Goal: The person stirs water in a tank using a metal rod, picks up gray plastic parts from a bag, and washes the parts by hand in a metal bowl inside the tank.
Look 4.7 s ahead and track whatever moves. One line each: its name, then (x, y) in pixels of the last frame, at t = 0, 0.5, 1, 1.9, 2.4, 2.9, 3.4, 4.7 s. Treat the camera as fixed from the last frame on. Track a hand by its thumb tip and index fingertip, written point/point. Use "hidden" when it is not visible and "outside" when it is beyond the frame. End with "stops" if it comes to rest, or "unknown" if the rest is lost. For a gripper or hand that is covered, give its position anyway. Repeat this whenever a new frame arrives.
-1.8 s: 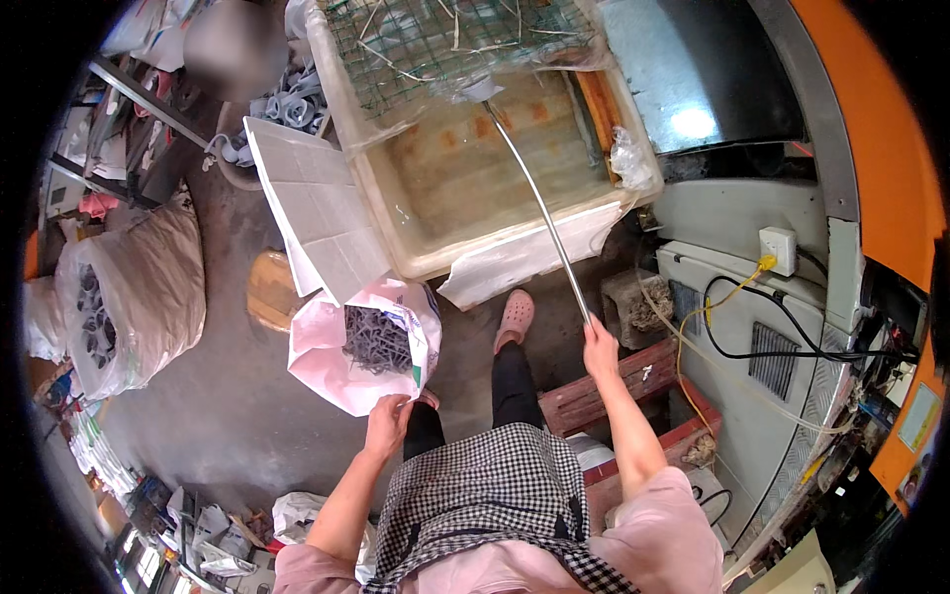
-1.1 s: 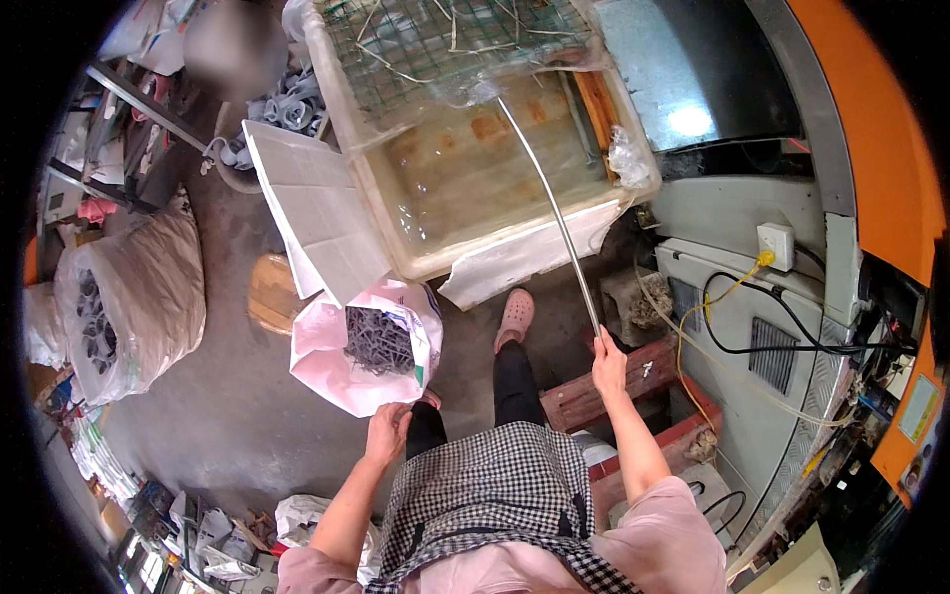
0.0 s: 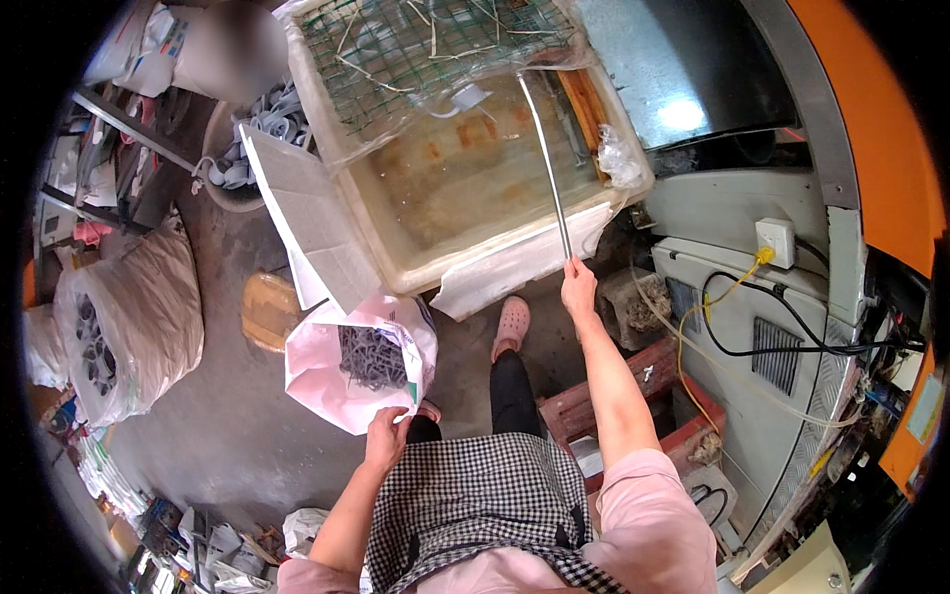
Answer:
long metal rod: (551, 171) (555, 161) (557, 165) (554, 158) (546, 138) (548, 140) (534, 126) (566, 159)
left hand: (408, 420)/(405, 412) (417, 409)/(414, 401) (429, 401)/(426, 395) (433, 386)/(432, 380) (436, 383)/(434, 377) (438, 380)/(436, 375) (432, 382)/(429, 375) (453, 355)/(451, 346)
right hand: (568, 262)/(572, 255) (555, 235)/(558, 230) (568, 254)/(570, 251) (569, 242)/(571, 239) (560, 195)/(565, 190) (561, 205)/(565, 199) (542, 158)/(545, 158) (575, 221)/(580, 216)

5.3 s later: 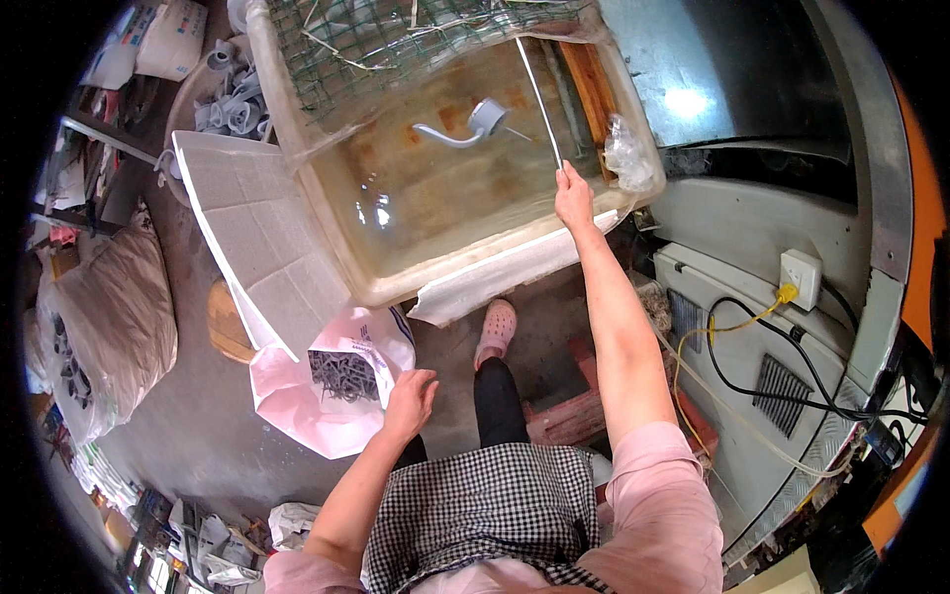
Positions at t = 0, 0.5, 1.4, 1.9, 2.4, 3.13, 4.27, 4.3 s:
long metal rod: (542, 107) (587, 189) (560, 236) (464, 201) (439, 213) (522, 140) (500, 126) (501, 128)
gray plastic ring part with curved handle: (485, 117) (485, 117) (459, 95) hidden hidden hidden hidden hidden
left hand: (434, 385)/(431, 375) (445, 367)/(440, 358) (435, 419)/(428, 409) (467, 329)/(469, 339) (413, 379)/(408, 377) (516, 244)/(508, 245) (521, 201)/(517, 211) (521, 205)/(517, 214)
right hand: (561, 171)/(564, 160) (644, 328)/(646, 307) (626, 338)/(624, 323) (473, 301)/(476, 290) (495, 272)/(486, 266) (540, 192)/(540, 182) (541, 206)/(537, 201) (542, 206)/(537, 201)

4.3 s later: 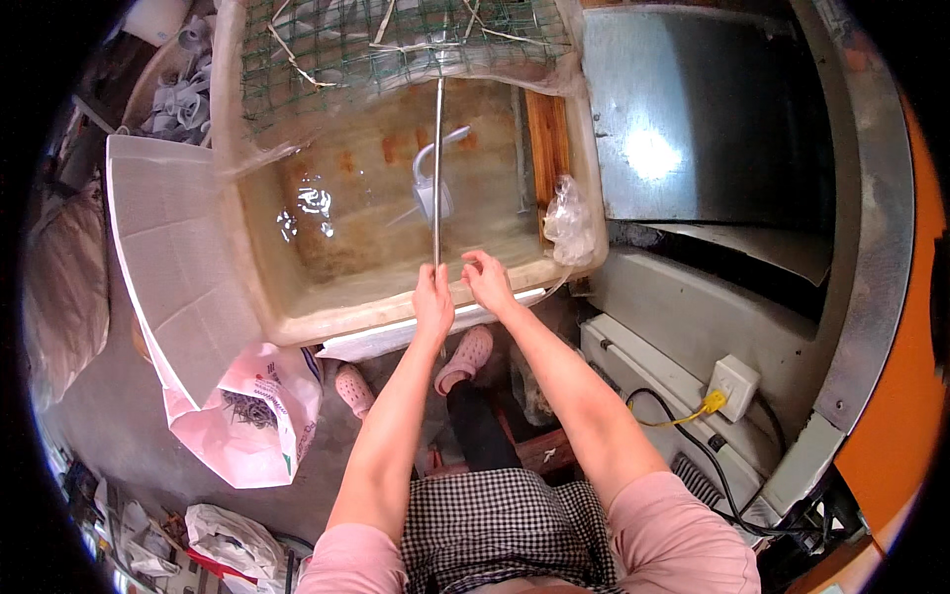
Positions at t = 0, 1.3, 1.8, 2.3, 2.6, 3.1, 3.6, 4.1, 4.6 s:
long metal rod: (438, 175) (346, 196) (324, 210) (306, 242) (298, 214) (289, 293) (303, 270) (294, 307) (313, 288)
gray plastic ring part with curved handle: (432, 196) (432, 196) (432, 196) (432, 196) (432, 196) (432, 196) (432, 196) (432, 196) (377, 240)
left hand: (443, 266)/(437, 274) (358, 287)/(354, 292) (345, 302)/(341, 308) (343, 373)/(339, 377) (329, 293)/(325, 298) (321, 472)/(317, 471) (323, 389)/(319, 389) (317, 467)/(313, 465) (315, 459)/(310, 460)
right hand: (468, 266)/(464, 258) (458, 300)/(455, 290) (439, 315)/(436, 302) (432, 335)/(429, 324) (430, 331)/(426, 318) (429, 350)/(427, 338) (439, 345)/(436, 334) (444, 350)/(440, 337) (391, 245)/(395, 249)

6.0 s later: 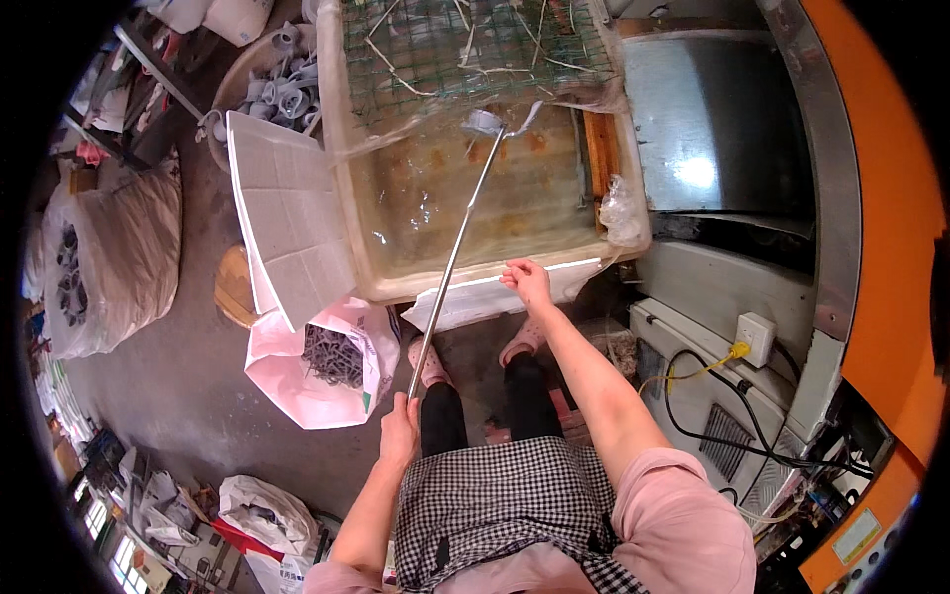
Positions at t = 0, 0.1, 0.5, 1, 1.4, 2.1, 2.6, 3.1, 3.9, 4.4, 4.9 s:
long metal rod: (453, 255) (447, 259) (418, 224) (422, 221) (454, 195) (400, 241) (412, 191) (392, 212) (415, 212) (399, 271) (431, 197)
left hand: (415, 401)/(408, 405) (411, 401)/(404, 406) (400, 333)/(392, 336) (415, 331)/(407, 334) (449, 286)/(441, 290) (409, 361)/(404, 365) (416, 270)/(409, 276) (412, 318)/(405, 324) (411, 309)/(404, 313) (366, 431)/(360, 432) (411, 353)/(393, 342)
right hand: (512, 265)/(507, 263) (516, 268)/(511, 266) (512, 270)/(507, 269) (521, 287)/(517, 287) (530, 285)/(525, 285) (513, 302)/(509, 300) (515, 299)/(511, 298) (517, 302)/(515, 300) (514, 304)/(512, 301) (499, 325)/(499, 321) (469, 347)/(470, 345)

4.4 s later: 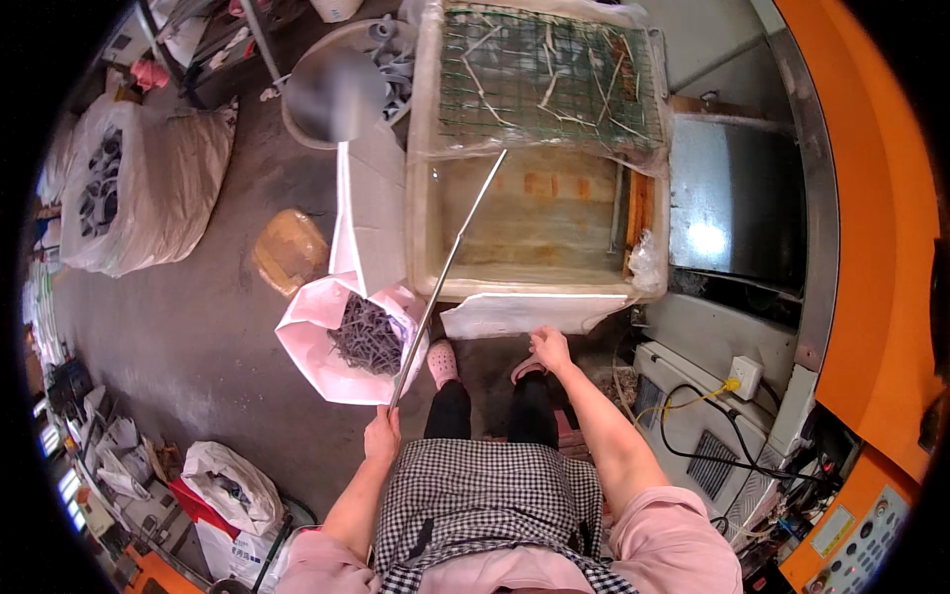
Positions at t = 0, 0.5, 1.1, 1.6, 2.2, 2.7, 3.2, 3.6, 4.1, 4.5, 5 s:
long metal rod: (442, 275) (477, 216) (547, 161) stops
pink-white woven sack of gray scraps: (353, 339) (353, 339) (354, 340) (349, 304) (349, 304) hidden hidden hidden hidden hidden hidden
large clear plastic bag of gray parts: (141, 181) (141, 181) (141, 181) (141, 181) (123, 184) (117, 188) (140, 142) stops
gray plastic ring part with curved handle: hidden hidden (300, 94) (300, 94) (300, 94) (300, 94) (300, 94) (300, 94) (300, 94) (296, 77) (304, 38)
gray plastic ring part with curved handle: hidden hidden hidden hidden hidden hidden (334, 66) (334, 66) (377, 55) (356, 44) (325, 34)
left hand: (397, 411)/(389, 412) (447, 349)/(431, 337) (309, 394)/(310, 390) (187, 393)/(187, 393) (84, 197)/(77, 195) (60, 245)/(62, 250) (113, 185)/(104, 169) (173, 97)/(171, 89) (294, 91)/(304, 78) (292, 75)/(287, 80) (307, 70)/(310, 58)
right hand: (534, 337)/(533, 334) (503, 352)/(502, 351) (568, 368)/(590, 345) (302, 255)/(304, 224) (132, 122)/(134, 102) (119, 77)/(123, 76) (123, 128)/(121, 111) (296, 125)/(309, 119) (373, 79)/(380, 66) (377, 49)/(387, 47) (351, 50)/(346, 46)

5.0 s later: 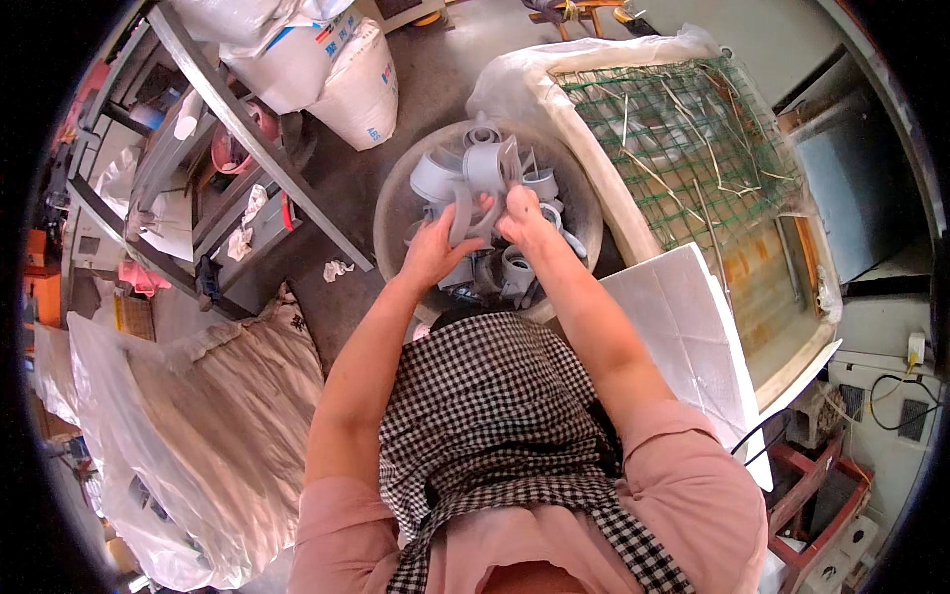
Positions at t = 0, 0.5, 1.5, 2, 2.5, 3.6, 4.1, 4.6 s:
gray plastic ring part with curved handle: (436, 178) (397, 217) (372, 218) (385, 182) (396, 188) (366, 197) hidden hidden
gray plastic ring part with curved handle: (487, 163) (439, 180) (412, 180) (449, 167) (456, 181) (413, 166) hidden hidden
gray plastic ring part with curved handle: hidden (542, 222) (543, 217) (508, 195) (509, 204) (486, 161) hidden hidden
gray plastic ring part with curved handle: (515, 273) (515, 273) (515, 273) (515, 273) (515, 273) (521, 263) (515, 252) (488, 190)
left hand: (482, 240)/(470, 214) (402, 194)/(411, 206) (408, 197)/(415, 205) (446, 215)/(433, 194) (461, 231)/(449, 220) (445, 199)/(430, 218) (85, 433)/(97, 441) (376, 278)/(342, 216)
right hand: (508, 183)/(490, 176) (538, 246)/(563, 214) (555, 224)/(562, 211) (532, 192)/(518, 187) (516, 206)/(517, 189) (512, 272)/(527, 242) (522, 271)/(510, 238) (516, 172)/(494, 169)

